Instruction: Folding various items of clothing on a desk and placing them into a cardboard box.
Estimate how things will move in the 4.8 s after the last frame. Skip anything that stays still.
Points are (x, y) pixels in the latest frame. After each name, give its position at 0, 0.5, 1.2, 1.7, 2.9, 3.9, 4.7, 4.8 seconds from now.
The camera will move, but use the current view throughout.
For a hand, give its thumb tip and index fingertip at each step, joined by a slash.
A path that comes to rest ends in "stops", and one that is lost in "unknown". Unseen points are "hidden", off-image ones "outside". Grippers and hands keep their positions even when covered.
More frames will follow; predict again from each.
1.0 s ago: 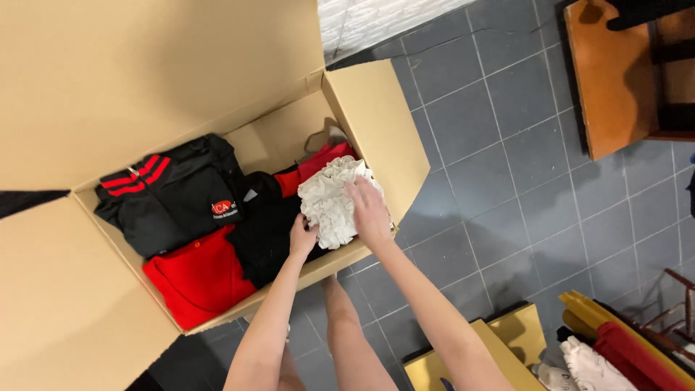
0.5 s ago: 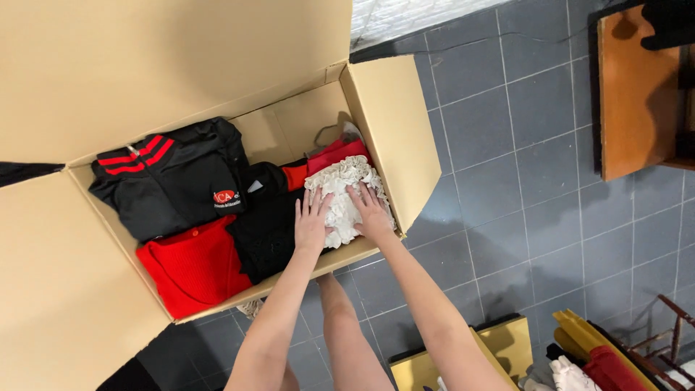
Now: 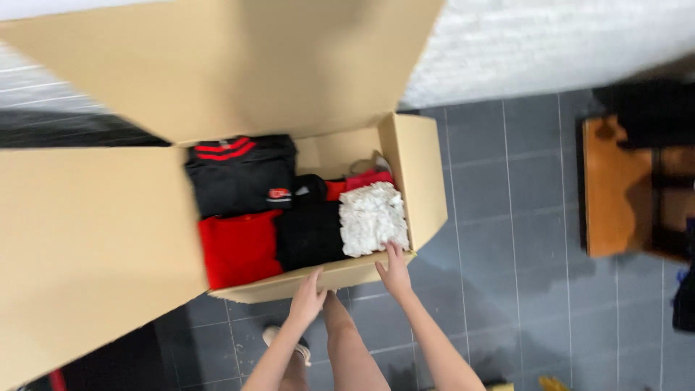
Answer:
left hand: (325, 288)/(322, 267) outside outside outside outside outside outside outside
right hand: (376, 263)/(380, 243) (268, 341)/(261, 335) outside outside outside outside outside outside

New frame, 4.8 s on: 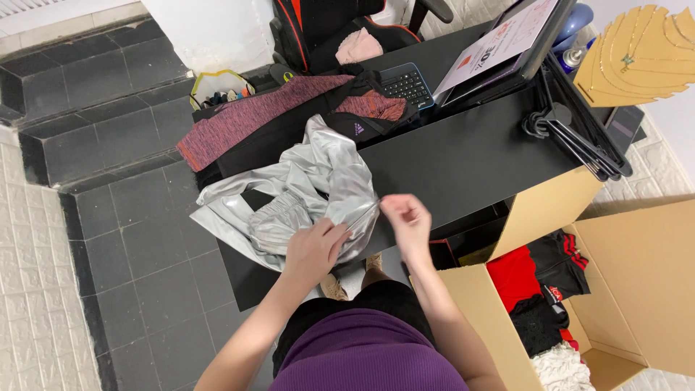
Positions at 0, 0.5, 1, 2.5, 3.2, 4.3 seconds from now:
shiny silver jacket: (301, 200) (313, 210) (312, 220) (376, 189) (458, 96) (518, 61)
left hand: (347, 234)/(343, 233) (332, 262)/(332, 253) (384, 214)/(362, 193) (396, 146)/(384, 138) outside outside
right hand: (382, 200)/(386, 196) (406, 177)/(408, 173) (400, 206)/(398, 215) (455, 190)/(452, 175) (676, 169)/outside (573, 227)/(580, 223)

